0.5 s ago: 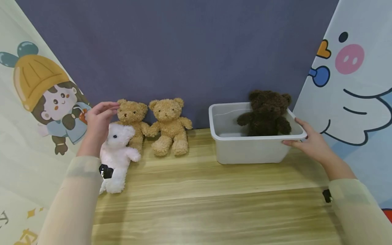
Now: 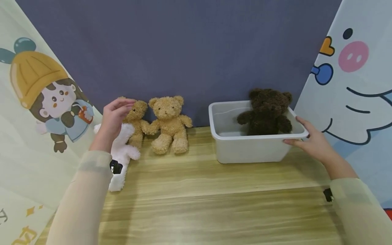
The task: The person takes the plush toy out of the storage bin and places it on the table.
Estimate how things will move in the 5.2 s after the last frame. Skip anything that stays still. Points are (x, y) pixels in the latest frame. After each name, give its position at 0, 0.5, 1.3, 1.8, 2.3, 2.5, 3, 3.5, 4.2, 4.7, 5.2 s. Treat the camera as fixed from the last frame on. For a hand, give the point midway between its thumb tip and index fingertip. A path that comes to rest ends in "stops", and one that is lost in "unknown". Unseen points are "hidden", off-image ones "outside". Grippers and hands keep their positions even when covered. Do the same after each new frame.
left hand: (133, 102) (148, 102) (204, 89) (246, 82) (268, 81) (273, 81) (273, 94) (272, 106) (274, 106) (271, 98) (270, 96)

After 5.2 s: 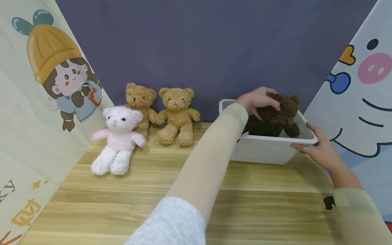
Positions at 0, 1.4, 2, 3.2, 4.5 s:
dark brown teddy bear: (275, 116) (281, 86) (285, 90) (181, 135) (171, 143)
left hand: (284, 99) (274, 71) (264, 81) (160, 115) (160, 122)

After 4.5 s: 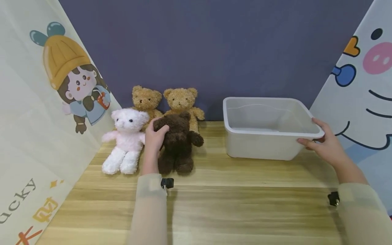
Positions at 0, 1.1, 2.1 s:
left hand: (166, 122) (172, 116) unknown

